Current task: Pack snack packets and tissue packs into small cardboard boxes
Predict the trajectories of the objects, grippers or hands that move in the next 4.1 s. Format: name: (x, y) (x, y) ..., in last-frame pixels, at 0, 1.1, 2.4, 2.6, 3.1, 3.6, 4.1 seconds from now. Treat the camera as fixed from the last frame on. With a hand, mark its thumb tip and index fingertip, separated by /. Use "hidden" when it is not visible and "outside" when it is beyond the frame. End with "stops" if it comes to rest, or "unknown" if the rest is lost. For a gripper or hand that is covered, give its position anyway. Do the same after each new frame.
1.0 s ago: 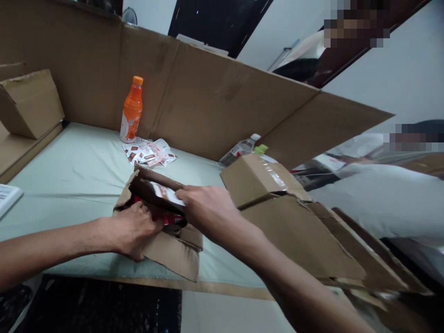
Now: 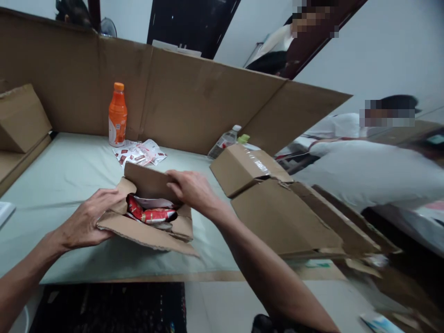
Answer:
small cardboard box with taped flaps: (147, 213) (200, 176) (215, 167) stops
open cardboard box with torn flaps: (21, 118) hidden hidden (49, 147) (143, 200) (136, 186) (148, 202)
pink and white snack packet: (148, 152) (148, 152) (148, 152) (148, 152) (148, 152) (148, 152) (176, 176)
left hand: (114, 222)/(126, 193) (132, 197)/(130, 185) unknown
right hand: (171, 184)/(165, 177) (211, 186)/(216, 169) (128, 264)/(120, 240) (142, 229)/(140, 211) (174, 226)/(174, 202) (156, 157)/(158, 156) (182, 174)/(178, 177)

